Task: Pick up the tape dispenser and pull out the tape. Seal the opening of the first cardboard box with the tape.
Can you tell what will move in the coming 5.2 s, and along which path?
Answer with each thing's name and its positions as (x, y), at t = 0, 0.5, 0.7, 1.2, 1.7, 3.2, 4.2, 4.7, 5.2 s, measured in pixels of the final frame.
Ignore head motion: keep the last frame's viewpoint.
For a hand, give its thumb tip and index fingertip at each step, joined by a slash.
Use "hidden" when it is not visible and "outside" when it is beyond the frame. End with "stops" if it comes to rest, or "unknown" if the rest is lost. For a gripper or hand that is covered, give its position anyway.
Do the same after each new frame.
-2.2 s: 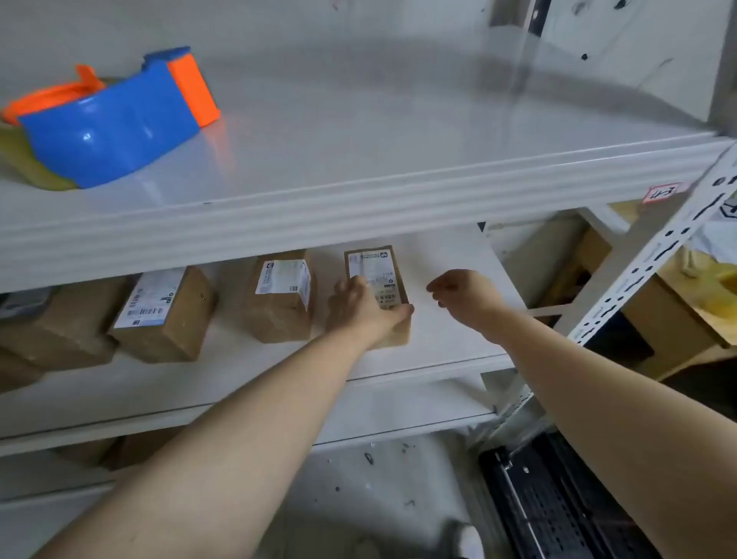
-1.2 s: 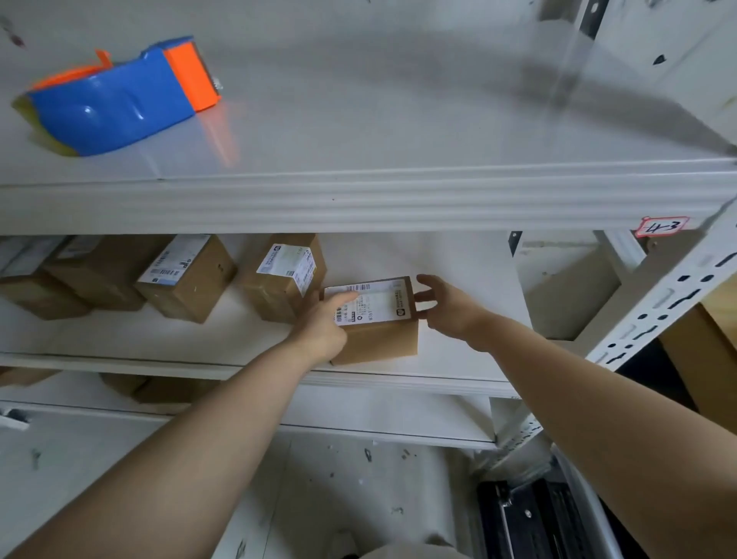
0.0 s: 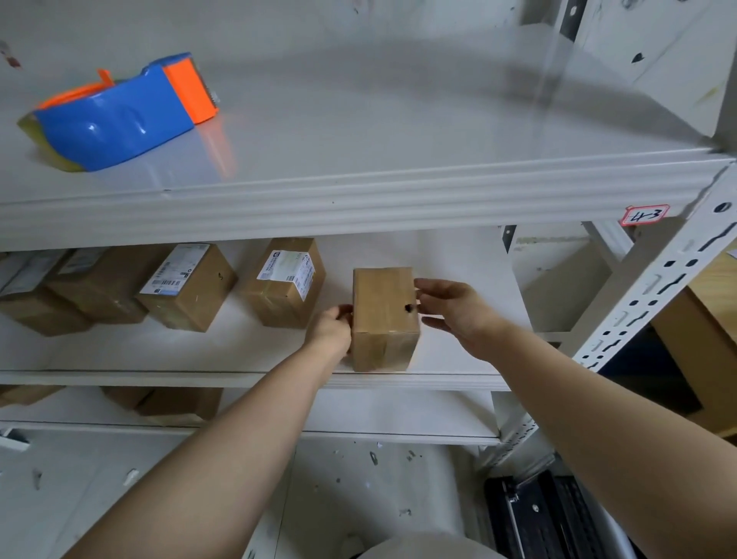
small cardboard box with label and hole: (385, 318) (383, 319) (374, 315) (388, 330) (394, 320) stops
blue and orange tape dispenser: (119, 115) (119, 115) (119, 115) (119, 115) (119, 115) (141, 106) (126, 344) (227, 387) (281, 382)
left hand: (347, 313)/(360, 308) (361, 296)/(364, 304) (341, 294)/(345, 294) (372, 282)/(349, 291) (356, 283)/(358, 276) (139, 129)/(98, 91) (95, 421)/(77, 338) (200, 439)/(206, 358) (244, 432)/(264, 355)
right hand: (419, 301)/(414, 285) (410, 303)/(405, 290) (398, 310)/(393, 293) (409, 341)/(412, 276) (391, 330)/(406, 283) (228, 119)/(203, 110) (279, 326)/(250, 324) (327, 360)/(314, 376) (343, 362)/(347, 375)

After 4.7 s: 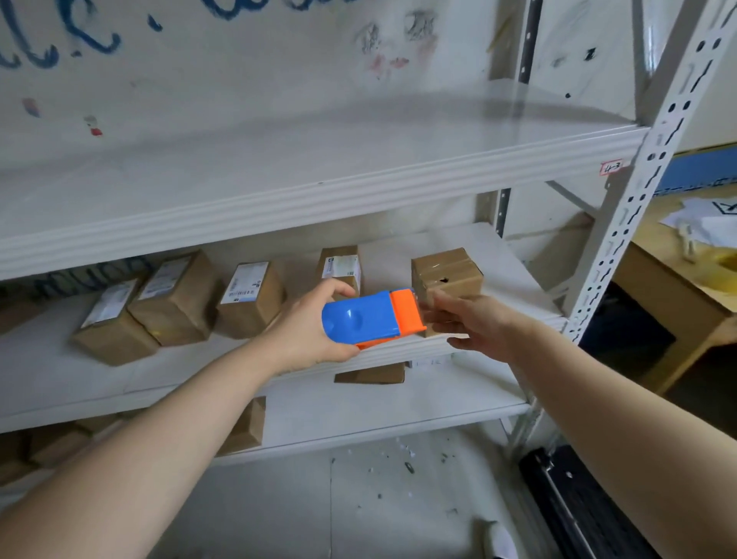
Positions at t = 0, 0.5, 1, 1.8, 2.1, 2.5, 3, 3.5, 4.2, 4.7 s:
blue and orange tape dispenser: (366, 319) (393, 321) (374, 293) (397, 271) (398, 272) (399, 274) (395, 279) (390, 281) (356, 283) (361, 294)
left hand: (364, 350)/(355, 295) (381, 353)/(382, 299) (363, 309)/(378, 263) (397, 282)/(399, 246) (398, 282)/(402, 245) (396, 284)/(403, 250) (385, 290)/(396, 253) (379, 294)/(389, 255) (340, 297)/(364, 252) (344, 308)/(369, 269)
right hand: (430, 293)/(421, 309) (435, 301)/(438, 311) (494, 258)/(491, 267) (496, 252)/(492, 263) (494, 255)/(490, 266) (484, 271)/(481, 281) (492, 291)/(492, 270) (447, 299)/(426, 242) (458, 300)/(440, 247) (457, 302)/(437, 243)

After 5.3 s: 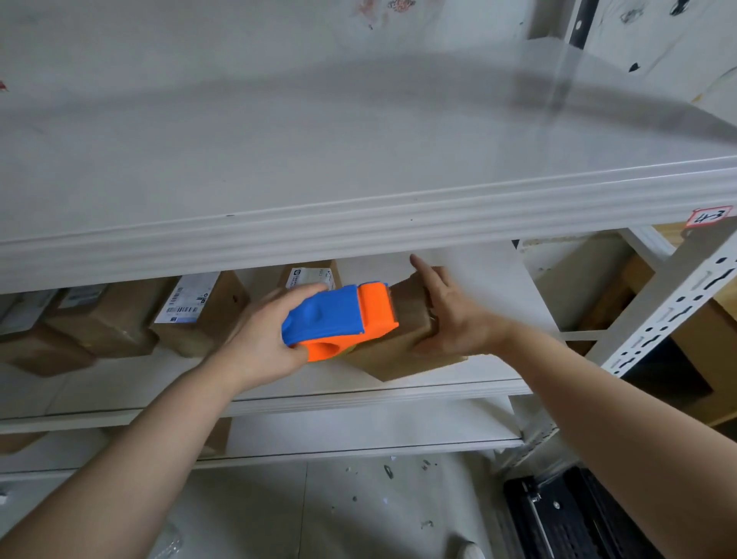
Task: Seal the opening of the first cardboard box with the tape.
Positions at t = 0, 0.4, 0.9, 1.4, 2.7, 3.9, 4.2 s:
small cardboard box with label and hole: (408, 328) (426, 364) (423, 351) (422, 352) (434, 348) (428, 350) (427, 349)
blue and orange tape dispenser: (334, 322) (408, 328) (306, 316) (309, 328) (326, 341) (300, 314) (300, 320)
left hand: (303, 346)/(325, 288) (367, 338)/(403, 280) (259, 331)/(304, 275) (262, 338)/(309, 288) (284, 348)/(319, 302) (250, 324)/(297, 272) (251, 327)/(299, 280)
right hand: (415, 350)/(415, 260) (440, 373)/(438, 284) (451, 376)/(446, 295) (452, 379)/(447, 295) (377, 373)/(387, 310) (452, 375)/(457, 296) (450, 374)/(453, 295)

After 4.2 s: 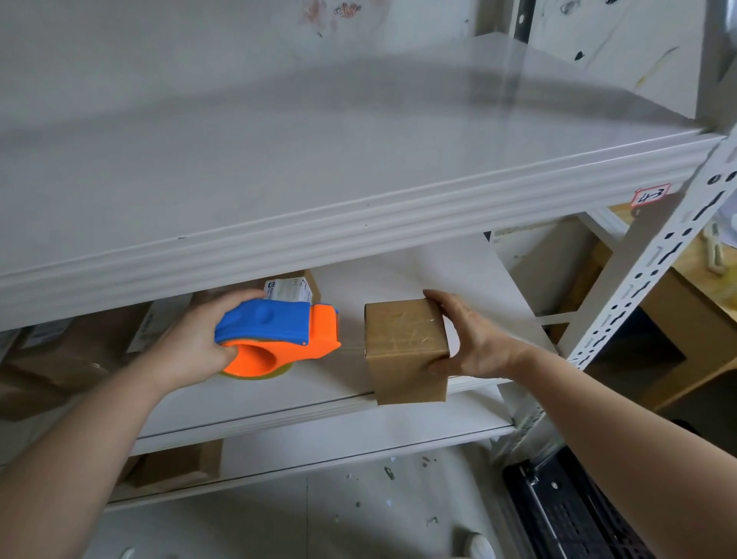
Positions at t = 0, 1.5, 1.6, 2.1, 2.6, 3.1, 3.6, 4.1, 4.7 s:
small cardboard box with label and hole: (407, 349) (389, 372) (396, 372) (404, 361) (401, 362) (399, 361) (404, 361) (406, 359) (398, 357)
blue and orange tape dispenser: (274, 334) (355, 334) (377, 337) (312, 327) (283, 351) (294, 356) (297, 359) (300, 362) (372, 317)
left hand: (224, 346)/(268, 294) (305, 339)/(342, 281) (331, 338)/(370, 279) (261, 329)/(304, 271) (235, 360)/(274, 307) (246, 365)/(280, 314) (250, 369)/(281, 319) (252, 381)/(283, 327) (316, 318)/(352, 249)
right hand: (430, 371)/(426, 293) (420, 383)/(416, 302) (423, 388)/(424, 308) (423, 379)/(424, 295) (426, 382)/(423, 297) (396, 404)/(397, 305) (376, 424)/(368, 344) (356, 389)/(357, 304) (401, 377)/(410, 278)

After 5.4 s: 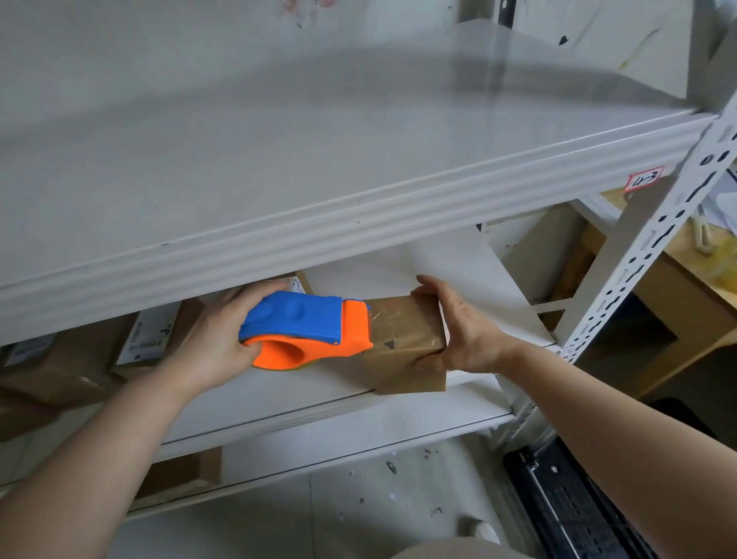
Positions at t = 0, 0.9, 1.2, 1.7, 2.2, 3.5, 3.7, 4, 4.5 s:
small cardboard box with label and hole: (408, 343) (410, 343) (411, 338) (392, 352) (394, 362) (389, 349) (387, 347) (390, 348) (366, 346)
blue and orange tape dispenser: (303, 330) (320, 332) (296, 334) (324, 324) (340, 329) (285, 350) (287, 352) (289, 354) (295, 316)
left hand: (247, 343)/(284, 286) (264, 344)/(301, 288) (245, 348)/(271, 292) (269, 334)/(301, 280) (280, 335)/(317, 282) (239, 358)/(265, 311) (242, 361)/(265, 313) (242, 366)/(264, 319) (239, 330)/(252, 283)
right hand: (421, 368)/(420, 280) (378, 360)/(385, 272) (402, 360)/(395, 285) (411, 384)/(412, 309) (401, 370)/(389, 288) (397, 373)/(387, 288) (358, 394)/(362, 307) (355, 400)/(355, 312) (369, 361)/(367, 272)

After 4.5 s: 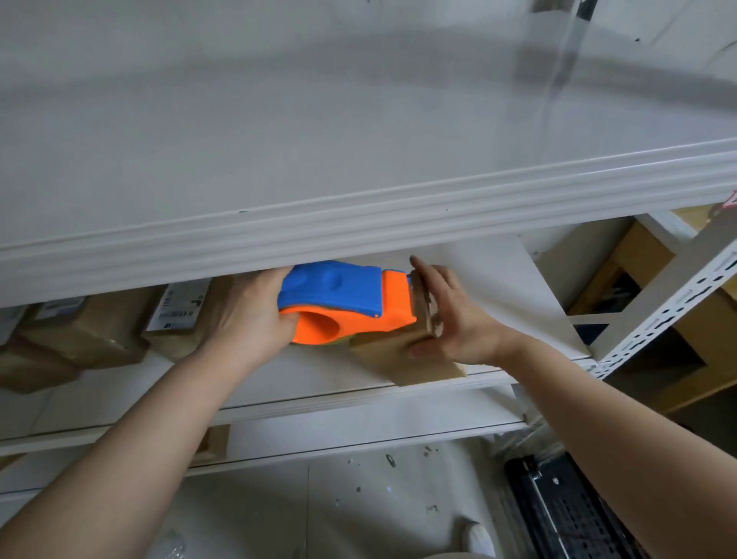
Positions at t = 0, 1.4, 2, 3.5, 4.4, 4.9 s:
small cardboard box with label and hole: (405, 339) (428, 349) (425, 349) (466, 334) (476, 334) (462, 320)
blue and orange tape dispenser: (340, 301) (321, 341) (289, 356) (363, 348) (361, 340) (361, 340)
left hand: (285, 309)/(299, 262) (289, 356)/(306, 290) (256, 369)/(290, 309) (349, 371)/(388, 333) (467, 330)/(432, 301) (413, 314)/(421, 310)
right hand: (408, 354)/(413, 264) (386, 373)/(385, 283) (406, 372)/(381, 285) (471, 357)/(449, 269) (486, 313)/(475, 311) (497, 319)/(512, 300)

